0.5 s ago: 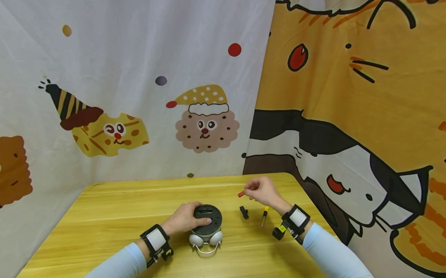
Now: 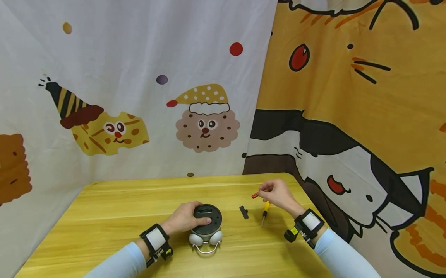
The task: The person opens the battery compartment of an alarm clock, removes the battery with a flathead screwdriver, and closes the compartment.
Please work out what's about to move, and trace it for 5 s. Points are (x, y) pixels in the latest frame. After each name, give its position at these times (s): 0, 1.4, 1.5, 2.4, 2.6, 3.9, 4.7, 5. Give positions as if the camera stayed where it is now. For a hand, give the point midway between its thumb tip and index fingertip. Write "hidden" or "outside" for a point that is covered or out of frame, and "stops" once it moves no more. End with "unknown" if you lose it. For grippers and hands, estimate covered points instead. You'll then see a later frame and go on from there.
red battery: (256, 195) (274, 212) (275, 212) (277, 211) (278, 211) (278, 212) hidden hidden
right hand: (261, 194) (280, 211) (281, 213) (283, 215) (283, 215) (273, 200) (252, 204) (250, 206)

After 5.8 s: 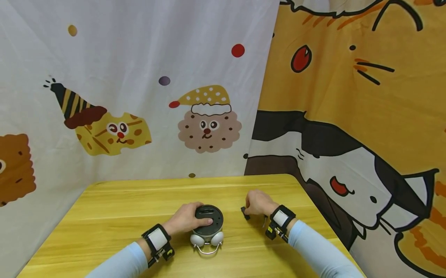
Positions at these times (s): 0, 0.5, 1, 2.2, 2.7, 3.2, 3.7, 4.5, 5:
black battery cover: (245, 213) (244, 212) (244, 212) (243, 210) (240, 206) (234, 203) (228, 206) (218, 205) (214, 207)
right hand: (249, 213) (246, 214) (245, 215) (244, 210) (241, 205) (235, 203) (228, 206) (219, 204) (216, 205)

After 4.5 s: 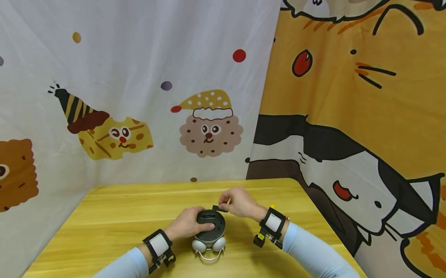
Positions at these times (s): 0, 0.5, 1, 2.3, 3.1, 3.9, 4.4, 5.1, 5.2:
black battery cover: (220, 209) (216, 211) (212, 212) (210, 214) (209, 214) stops
right hand: (221, 208) (217, 209) (214, 211) (208, 215) (208, 214) stops

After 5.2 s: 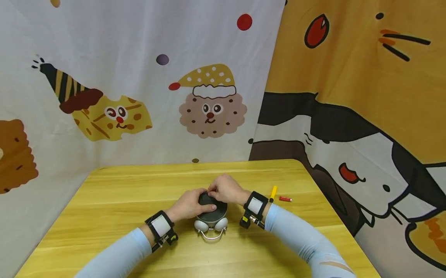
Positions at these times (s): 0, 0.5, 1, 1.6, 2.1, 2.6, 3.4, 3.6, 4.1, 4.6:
left hand: (215, 203) (215, 203) (215, 204) (216, 203) (213, 201) (215, 212) (209, 223) stops
right hand: (209, 195) (210, 197) (212, 202) (213, 202) (221, 206) (222, 212) (219, 222) stops

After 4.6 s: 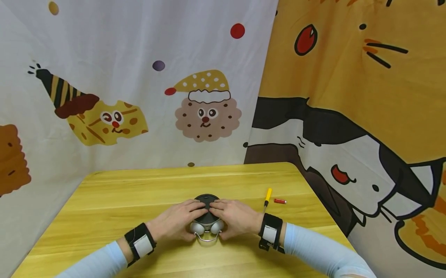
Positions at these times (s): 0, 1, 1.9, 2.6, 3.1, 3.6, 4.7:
left hand: (203, 225) (204, 221) (205, 220) (203, 217) (206, 213) (206, 208) (202, 201)
right hand: (216, 223) (216, 222) (213, 224) (216, 216) (217, 213) (215, 209) (215, 202)

